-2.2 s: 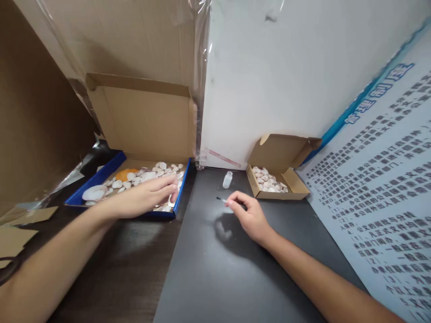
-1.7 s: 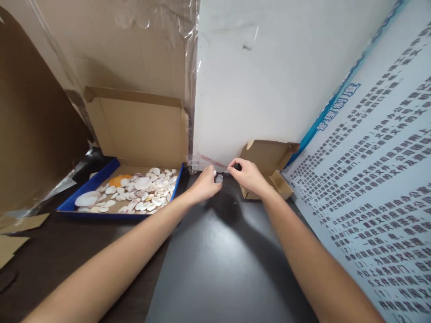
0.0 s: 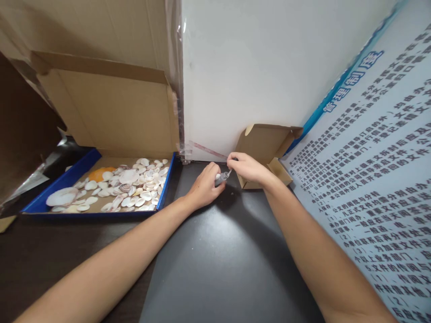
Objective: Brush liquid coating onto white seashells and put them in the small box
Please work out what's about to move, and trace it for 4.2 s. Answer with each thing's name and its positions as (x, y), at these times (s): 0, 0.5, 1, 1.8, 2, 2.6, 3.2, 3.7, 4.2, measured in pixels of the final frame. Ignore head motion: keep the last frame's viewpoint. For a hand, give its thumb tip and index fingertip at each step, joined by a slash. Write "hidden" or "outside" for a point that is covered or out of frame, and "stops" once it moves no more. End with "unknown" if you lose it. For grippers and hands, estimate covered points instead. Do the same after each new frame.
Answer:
small white seashell: (218, 177) (216, 176) (218, 177) (216, 173) (213, 168) (205, 192) (205, 196) stops
brush with black cap handle: (232, 166) (230, 165) (232, 167) (234, 165) (233, 163) (227, 178) (226, 196) (222, 198) (226, 199)
small translucent bottle: (222, 179) (220, 179) (222, 180) (218, 175) (215, 171) stops
left hand: (223, 181)/(220, 180) (224, 181)/(218, 180) (224, 183)/(219, 181) (221, 177)/(218, 175) (217, 174)/(216, 172) (209, 195)/(206, 202) (211, 195)/(204, 201) stops
right hand: (231, 165)/(230, 169) (229, 165)/(229, 170) (230, 166)/(233, 170) (236, 158)/(239, 163) (236, 156)/(239, 162) (229, 174)/(235, 182) (223, 197)/(225, 199) (221, 201)/(222, 200) (227, 202)/(225, 198)

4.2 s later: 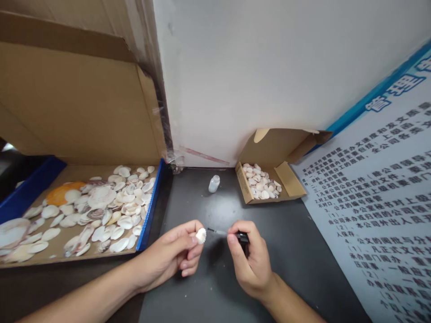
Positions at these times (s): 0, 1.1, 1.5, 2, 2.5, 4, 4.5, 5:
small white seashell: (201, 235) (204, 245) (204, 246) (203, 249) (204, 247) (205, 250) stops
brush with black cap handle: (228, 235) (223, 254) (225, 256) (229, 258) (226, 256) (230, 259) (227, 269) (229, 267)
left hand: (204, 236)/(197, 243) (208, 253)/(201, 249) (208, 255)/(201, 250) (208, 255)/(201, 249) (208, 252)/(201, 249) (208, 255)/(201, 253) stops
right hand: (229, 237)/(228, 237) (224, 256)/(219, 263) (226, 254)/(221, 261) (232, 258)/(226, 263) (237, 267)/(223, 264) (235, 273)/(224, 271) (232, 280)/(224, 278) (232, 278)/(225, 278)

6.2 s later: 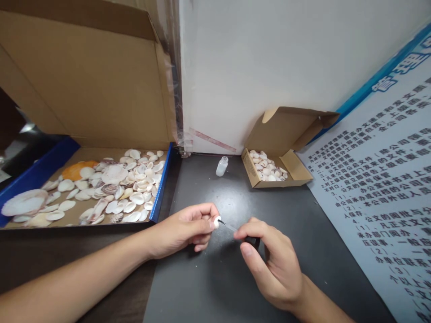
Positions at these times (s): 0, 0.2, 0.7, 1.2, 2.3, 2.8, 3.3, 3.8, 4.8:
right hand: (241, 244)/(236, 242) (242, 239)/(238, 239) (244, 237)/(238, 236) (244, 237)/(239, 237) (246, 238)/(240, 238) (245, 238)/(238, 237) (243, 237)/(237, 236) (243, 233)/(239, 232) (243, 233)/(239, 231)

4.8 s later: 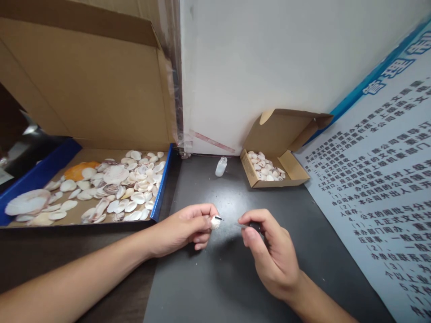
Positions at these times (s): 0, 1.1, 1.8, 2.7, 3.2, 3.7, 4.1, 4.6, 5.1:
brush with black cap handle: (239, 224) (238, 231) stops
right hand: (242, 230)/(237, 228) (240, 233)/(236, 233) stops

